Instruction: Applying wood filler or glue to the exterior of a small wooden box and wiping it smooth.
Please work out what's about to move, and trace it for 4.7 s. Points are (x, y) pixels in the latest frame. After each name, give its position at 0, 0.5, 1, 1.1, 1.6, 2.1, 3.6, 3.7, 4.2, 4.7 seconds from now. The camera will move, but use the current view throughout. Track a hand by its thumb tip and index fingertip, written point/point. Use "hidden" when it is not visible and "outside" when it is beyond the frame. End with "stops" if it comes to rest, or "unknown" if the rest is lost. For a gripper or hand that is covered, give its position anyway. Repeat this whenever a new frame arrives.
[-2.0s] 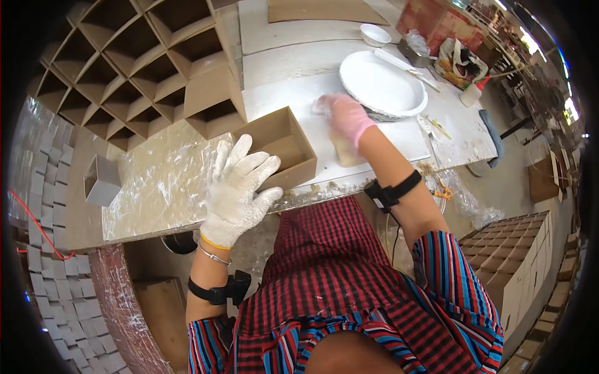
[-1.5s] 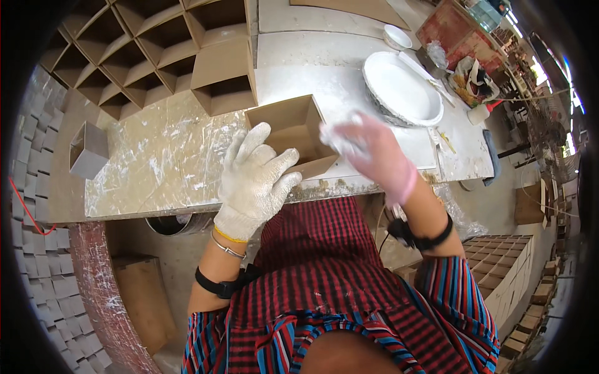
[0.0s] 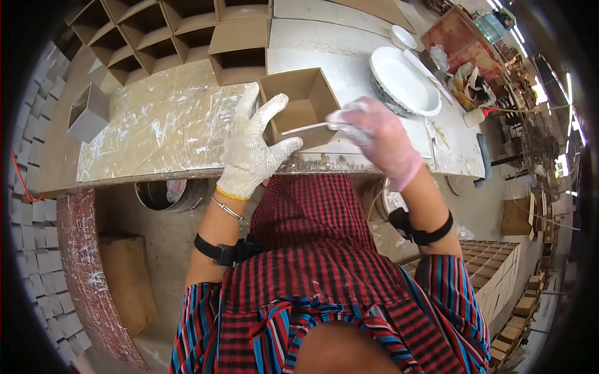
small open wooden box: (299, 108) (295, 107) (295, 108) (296, 110) (295, 112) (298, 111) (298, 108) (302, 106) (303, 106) (348, 100)
yellow sponge pad: (367, 125) (367, 125) (367, 125) (367, 125) (367, 125) (367, 125) (367, 125) (367, 125) (368, 127) (421, 111)
crumpled white rag: (348, 126) (306, 131) (279, 121) (272, 104) (265, 82) (259, 74) (318, 63) (341, 64) (349, 91) (349, 91)
left hand: (290, 141)/(281, 99) (290, 146)/(250, 85) (290, 150)/(261, 92) (294, 149)/(264, 90) (295, 150)/(263, 87) (294, 148)/(259, 88) (288, 151)/(252, 90) (289, 150)/(254, 91) (291, 150)/(255, 91) (304, 101)/(298, 56)
right hand: (338, 131)/(333, 122) (308, 135)/(298, 122) (282, 126)/(277, 117) (274, 104)/(271, 97) (272, 88)/(264, 76) (268, 75)/(257, 67) (331, 70)/(316, 62) (349, 71)/(338, 64) (357, 146)/(355, 120) (405, 119)/(394, 103)

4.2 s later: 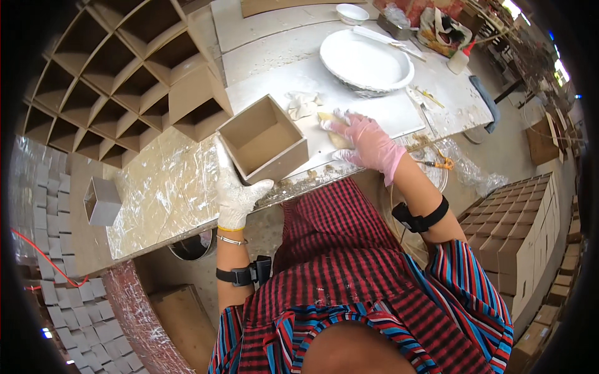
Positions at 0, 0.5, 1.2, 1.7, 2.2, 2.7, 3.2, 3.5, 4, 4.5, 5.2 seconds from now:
small open wooden box: (263, 140) (275, 135) (275, 135) (274, 143) (270, 136) (241, 154) (248, 141) (262, 131) (248, 158) (247, 155) (231, 151)
yellow sponge pad: (337, 131) (363, 100) (353, 100) (372, 60) (368, 66) (387, 61) (270, 113) (224, 154) (225, 127) (296, 81) (241, 186)
left hand: (274, 181)/(223, 139) (252, 144)/(228, 105) (352, 128)/(348, 119) (272, 129)/(271, 130) (280, 135)/(274, 139) (226, 167)/(228, 149) (219, 145)/(235, 125) (223, 153)/(237, 130) (218, 156)/(228, 130) (233, 155)/(242, 133) (219, 157)/(232, 133)
right hand: (342, 149)/(330, 124) (371, 107)/(357, 93) (369, 108)/(346, 87) (375, 64)/(372, 53) (371, 69)/(370, 54) (388, 50)/(377, 48) (276, 121)/(274, 97) (230, 156)/(223, 143) (227, 140)/(230, 113) (298, 97)/(283, 79) (253, 175)/(246, 160)

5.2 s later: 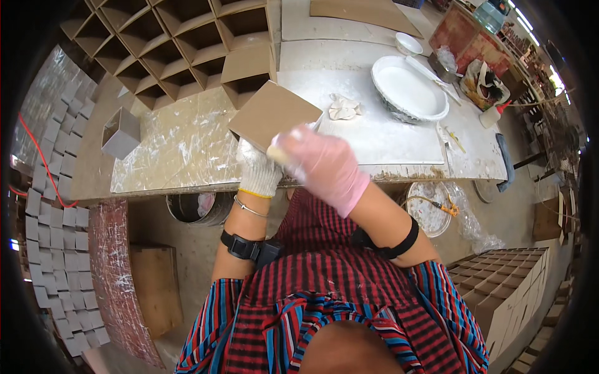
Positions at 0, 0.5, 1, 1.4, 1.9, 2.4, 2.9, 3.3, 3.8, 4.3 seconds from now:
small open wooden box: (275, 122) (288, 125) (304, 147) (300, 144) (315, 157) (319, 157) (319, 158) (316, 160) (309, 161) (310, 147)
yellow sponge pad: (277, 152) (329, 108) (337, 89) (337, 131) (313, 126) (311, 92) (295, 106) (305, 105) (315, 138) (287, 181)
left hand: (260, 124)/(278, 109) (257, 119)/(278, 108) (262, 135)/(289, 125) (261, 138)/(289, 127) (277, 137)/(298, 135) (286, 133)/(301, 129) (293, 137)/(307, 128) (292, 137)/(307, 133) (278, 137)/(298, 134) (283, 139)/(300, 138)
right hand: (289, 148)/(288, 133) (325, 115)/(327, 105) (327, 102)/(325, 84) (334, 139)/(333, 118) (319, 132)/(319, 113) (311, 107)/(310, 89) (299, 115)/(299, 96) (306, 113)/(308, 95) (320, 138)/(319, 115) (288, 179)/(291, 159)

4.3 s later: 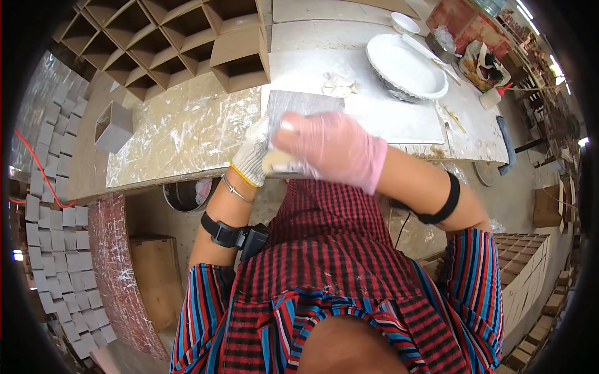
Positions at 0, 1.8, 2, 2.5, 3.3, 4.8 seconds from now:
small open wooden box: (304, 126) (295, 126) (287, 113) (266, 107) (275, 98) (293, 124)
yellow sponge pad: (278, 161) (348, 77) (350, 89) (351, 100) (311, 90) (322, 99)
left hand: (275, 120)/(294, 118) (251, 108)/(273, 102) (238, 102)/(264, 86) (240, 107)/(257, 88) (239, 95)/(267, 79) (259, 108)/(283, 98)
right hand: (279, 159)/(282, 138) (352, 62)/(342, 62) (355, 74)/(341, 77) (356, 88)/(345, 87) (309, 97)/(309, 87) (321, 93)/(323, 72)

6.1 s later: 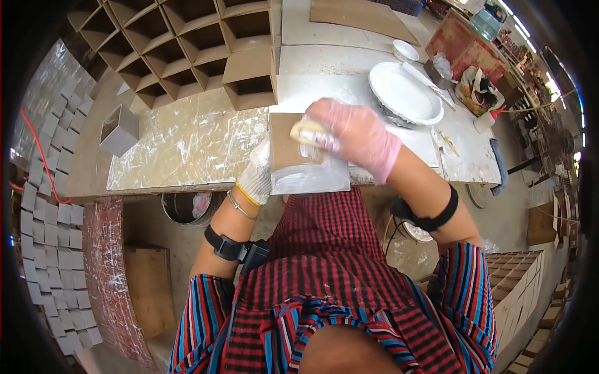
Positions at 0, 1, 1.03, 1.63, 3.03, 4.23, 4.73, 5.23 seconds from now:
small open wooden box: (307, 154) (313, 160) (312, 158) (321, 167) (300, 154) (303, 161) (301, 162) (309, 167)
yellow sponge pad: (309, 132) (290, 143) (283, 159) (310, 94) (305, 176) (330, 129) (327, 132) (321, 97)
left hand: (293, 140)/(305, 130) (283, 136)/(302, 130) (282, 136)/(302, 130) (289, 143)/(307, 139) (269, 132)/(294, 130) (258, 140)/(285, 132) (260, 142)/(283, 133) (273, 142)/(292, 138)
right hand: (313, 127)/(315, 104) (289, 140)/(285, 118) (281, 164)/(275, 142) (303, 104)/(306, 81) (302, 181)/(297, 151) (331, 133)/(332, 113) (328, 132)/(326, 114) (316, 106)/(318, 86)

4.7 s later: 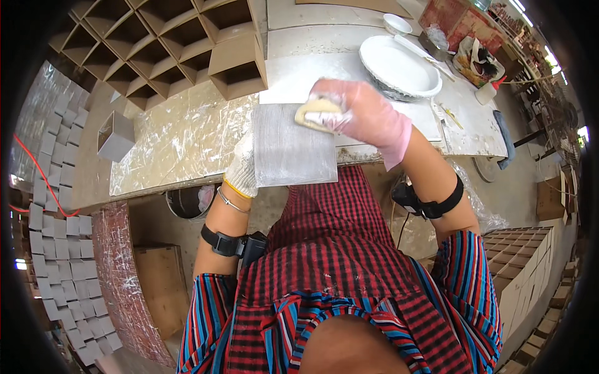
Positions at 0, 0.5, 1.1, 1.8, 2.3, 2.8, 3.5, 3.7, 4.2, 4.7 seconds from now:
small open wooden box: (295, 145) (303, 150) (304, 142) (288, 138) (287, 139) (308, 147) (292, 142) (292, 141) (297, 153) (281, 126)
yellow sponge pad: (316, 112) (307, 77) (288, 89) (309, 167) (313, 194) (280, 120) (300, 162) (302, 139) (328, 99) (360, 112)
left hand: (251, 130)/(273, 118) (264, 128)/(284, 122) (261, 122)/(286, 116) (249, 119)/(274, 111) (246, 116)/(270, 112) (270, 116)/(293, 114) (249, 121)/(283, 116) (244, 120)/(279, 113) (249, 131)/(279, 124) (236, 124)/(255, 107)
right hand: (317, 111)/(314, 94) (303, 86)/(303, 66) (290, 98)/(293, 75) (315, 167)/(309, 147) (323, 188)/(313, 176) (286, 126)/(281, 103) (300, 163)/(300, 143) (309, 141)/(306, 121) (327, 104)/(328, 89) (360, 105)/(356, 97)

